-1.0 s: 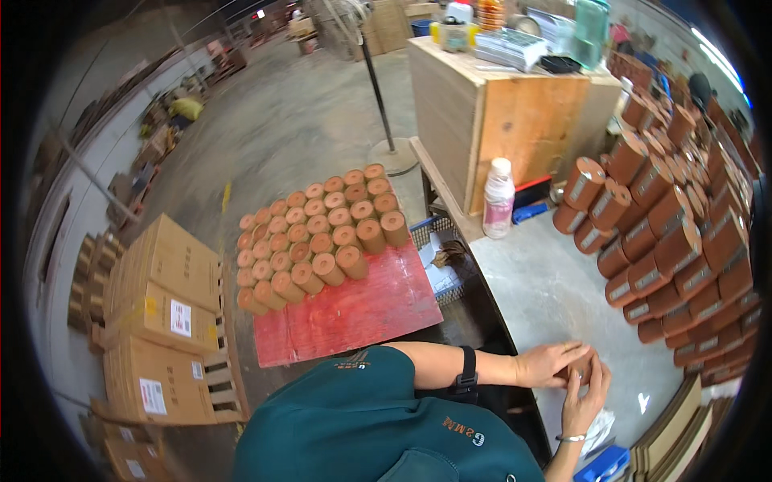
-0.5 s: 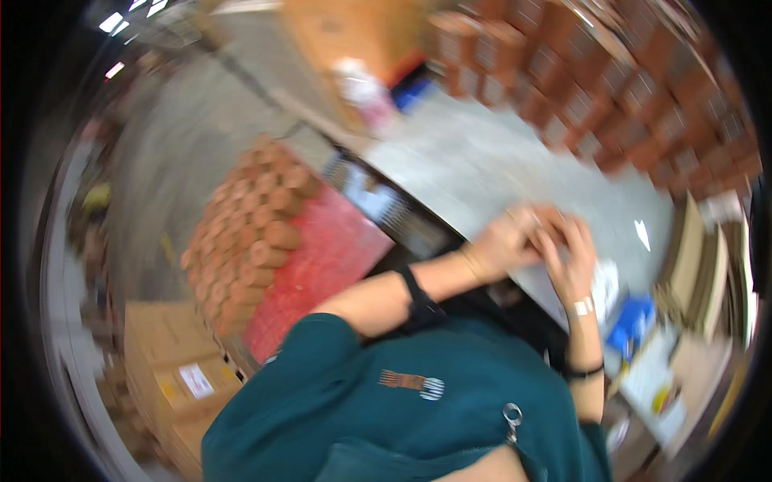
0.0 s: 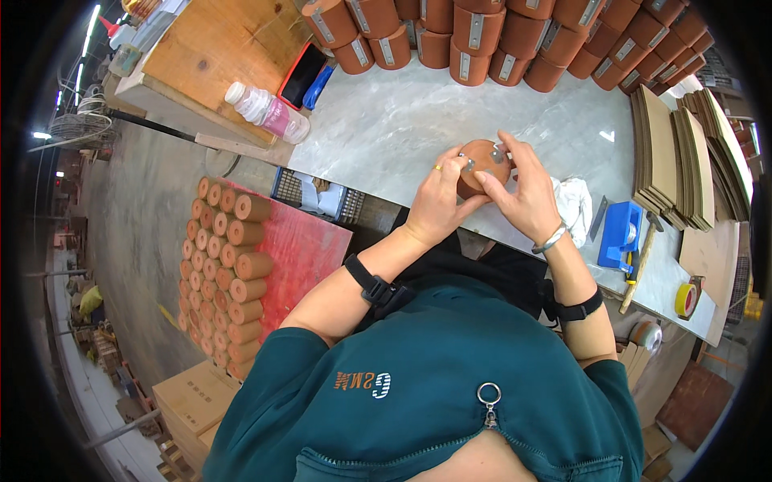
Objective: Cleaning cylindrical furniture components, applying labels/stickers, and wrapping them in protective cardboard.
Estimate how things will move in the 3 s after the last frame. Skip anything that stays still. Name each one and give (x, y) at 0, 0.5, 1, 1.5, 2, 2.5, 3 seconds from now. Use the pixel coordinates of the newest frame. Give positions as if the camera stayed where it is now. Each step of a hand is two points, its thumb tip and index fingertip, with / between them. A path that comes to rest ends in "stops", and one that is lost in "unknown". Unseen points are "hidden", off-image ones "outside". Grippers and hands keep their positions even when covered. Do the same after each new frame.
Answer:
brown cylinder with metal brackets: (482, 167) (482, 166) (486, 144) (471, 123) (507, 155) (509, 156) (489, 145)
white cleaning cloth: (573, 207) (573, 207) (568, 198) (516, 188) (576, 177) stops
left hand: (484, 194)/(467, 158) (488, 195)/(464, 140) (474, 116)/(492, 130) (432, 93)/(482, 110) (511, 187)/(506, 131) (406, 141)/(399, 143) (399, 144)/(384, 157)
right hand: (484, 179)/(497, 140) (506, 162)/(508, 140) (569, 203)/(570, 189) (521, 200)/(518, 183) (489, 190)/(516, 142) (486, 174)/(530, 142) (470, 171)/(513, 136)

